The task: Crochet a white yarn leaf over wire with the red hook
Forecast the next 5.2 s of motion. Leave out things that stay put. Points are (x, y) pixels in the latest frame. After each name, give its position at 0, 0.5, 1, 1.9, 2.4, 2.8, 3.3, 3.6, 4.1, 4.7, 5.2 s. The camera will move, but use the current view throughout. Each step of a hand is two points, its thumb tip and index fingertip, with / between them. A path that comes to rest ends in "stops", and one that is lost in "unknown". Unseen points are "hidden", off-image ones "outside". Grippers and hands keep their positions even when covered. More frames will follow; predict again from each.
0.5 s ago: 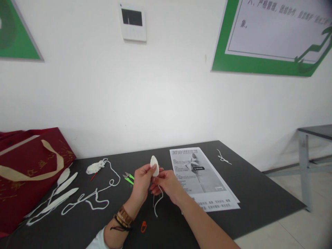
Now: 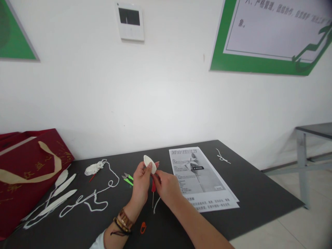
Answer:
white crocheted leaf on wire: (149, 164) (152, 162) (152, 162) (139, 153) (138, 163) (152, 174) (148, 185) (139, 178) (137, 173) (144, 171) (143, 171)
red crochet hook: (154, 186) (154, 186) (154, 186) (154, 186) (154, 186) (154, 186) (154, 186) (160, 172) (170, 153) (170, 173) (169, 173)
left hand: (154, 163)/(154, 163) (159, 167)/(160, 165) (159, 168)/(162, 170) (144, 158)/(147, 158) (151, 163)/(152, 165) (155, 180)/(158, 173) (151, 179)/(154, 179) (146, 174)/(152, 165) (146, 163)/(146, 162) (151, 164)/(150, 162) (150, 165)/(149, 162)
right hand: (154, 175)/(152, 178) (158, 174)/(155, 176) (156, 171)/(151, 179) (155, 173)/(154, 181) (154, 176)/(157, 162) (161, 166)/(159, 171) (160, 173)/(153, 171) (153, 184)/(151, 187) (173, 159)/(169, 156) (172, 180)/(168, 173) (172, 181)/(167, 173)

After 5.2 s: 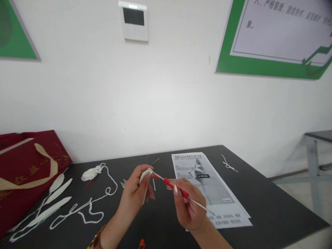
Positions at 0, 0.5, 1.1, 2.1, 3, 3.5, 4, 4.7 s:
white crocheted leaf on wire: (145, 180) (144, 189) (144, 190) (144, 190) (146, 192) (147, 197) stops
red crochet hook: (176, 188) (177, 191) (177, 191) (177, 193) (174, 192) (173, 187) (178, 185) (186, 176)
left hand: (153, 173)/(151, 169) (152, 172)/(150, 168) (152, 173)/(150, 169) (153, 172)/(150, 170) (154, 173)/(153, 170) (158, 177)/(159, 177) stops
right hand: (177, 193)/(172, 184) (177, 197)/(171, 188) (177, 196)/(171, 188) (177, 197)/(171, 189) (174, 196)/(167, 186) (171, 188)/(165, 180) (175, 184)/(169, 176) (186, 177)/(181, 168)

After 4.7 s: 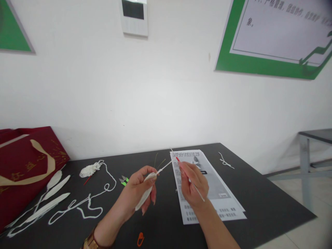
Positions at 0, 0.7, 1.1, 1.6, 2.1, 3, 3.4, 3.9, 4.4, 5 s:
white crocheted leaf on wire: (145, 192) (144, 186) (141, 187) (142, 188) (143, 192) (143, 193) (147, 194) (151, 192) (146, 190) (145, 191)
red crochet hook: (184, 171) (176, 192) (185, 183) (187, 173) (183, 177) (181, 172) (174, 170) (180, 167) (200, 165) (186, 182)
left hand: (158, 174)/(158, 175) (154, 170)/(150, 167) (150, 168)/(148, 167) (149, 169)/(148, 169) (152, 169)/(150, 170) (149, 168)/(154, 174) (155, 170)/(155, 178) (159, 171)/(162, 178) (154, 170)/(156, 174) (151, 170)/(155, 174)
right hand: (183, 173)/(179, 164) (178, 199)/(171, 190) (182, 189)/(180, 180) (192, 168)/(187, 170) (187, 175)/(182, 174) (184, 167)/(180, 169) (177, 164)/(174, 166) (183, 161)/(182, 162) (205, 160)/(201, 165) (189, 181)/(182, 180)

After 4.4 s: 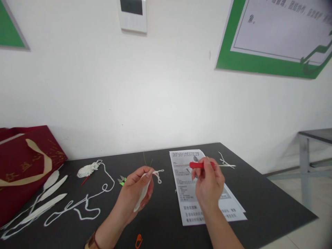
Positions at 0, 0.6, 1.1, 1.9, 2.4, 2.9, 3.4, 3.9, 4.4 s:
white crocheted leaf on wire: (144, 191) (143, 192) (142, 192) (147, 199) (151, 201) (150, 197) (149, 195) (146, 185) (146, 194)
red crochet hook: (200, 165) (185, 183) (184, 184) (169, 171) (180, 168) (188, 164) (190, 163) (222, 144) (172, 183)
left hand: (152, 170)/(154, 175) (150, 171)/(154, 174) (150, 170)/(154, 175) (157, 175)/(158, 180) (163, 179)/(163, 185) (162, 177)/(164, 179) (163, 176)/(166, 180) (155, 171)/(158, 172) (159, 180)/(158, 177)
right hand: (205, 160)/(201, 166) (189, 182)/(181, 181) (187, 184)/(180, 183) (174, 168)/(169, 169) (180, 163)/(178, 166) (188, 160)/(187, 161) (191, 160)/(191, 160) (225, 142)/(221, 146) (167, 179)/(165, 171)

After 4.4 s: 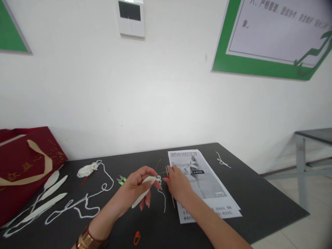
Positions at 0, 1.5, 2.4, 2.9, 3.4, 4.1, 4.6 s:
white crocheted leaf on wire: (144, 192) (142, 181) (138, 186) (141, 190) (139, 188) (139, 189) (145, 179)
red crochet hook: (169, 181) hidden (160, 184) (166, 176) (166, 168) (174, 167) (162, 180)
left hand: (156, 178)/(156, 176) (142, 181)/(146, 177) (143, 178)/(142, 174) (149, 179)/(148, 178) (147, 175)/(147, 175) (145, 179)/(148, 182) (147, 174)/(150, 171)
right hand: (164, 178)/(163, 170) (152, 180)/(146, 175) (164, 186)/(161, 179) (156, 173)/(151, 171) (150, 171)/(156, 177) (159, 165)/(162, 172) (143, 187)/(148, 183)

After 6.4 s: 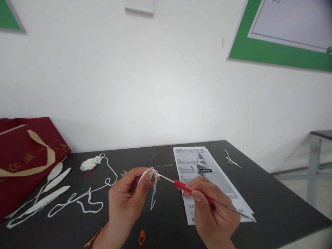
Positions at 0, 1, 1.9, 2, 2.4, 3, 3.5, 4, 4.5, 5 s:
white crocheted leaf on wire: (147, 176) (145, 169) (144, 177) (144, 177) (147, 180) (151, 176) (148, 179) (151, 184) (151, 188) (151, 188)
red crochet hook: (194, 192) (200, 239) (164, 179) (164, 179) (167, 184) stops
left hand: (152, 173)/(154, 173) (149, 165)/(149, 169) (145, 171)/(148, 170) (144, 173)/(148, 170) (147, 179)/(150, 174) (149, 177)/(157, 172) (149, 177)/(156, 177) (154, 182)/(158, 183) (153, 186)/(158, 184) (153, 187)/(159, 187)
right hand: (191, 191)/(189, 189) (194, 214)/(194, 242) (162, 174)/(160, 171) (162, 173)/(160, 171) (149, 189)/(154, 169) (162, 180)/(157, 187) (159, 230)/(161, 242) (158, 179)/(153, 179) (168, 166)/(168, 172) (183, 150)/(181, 155)

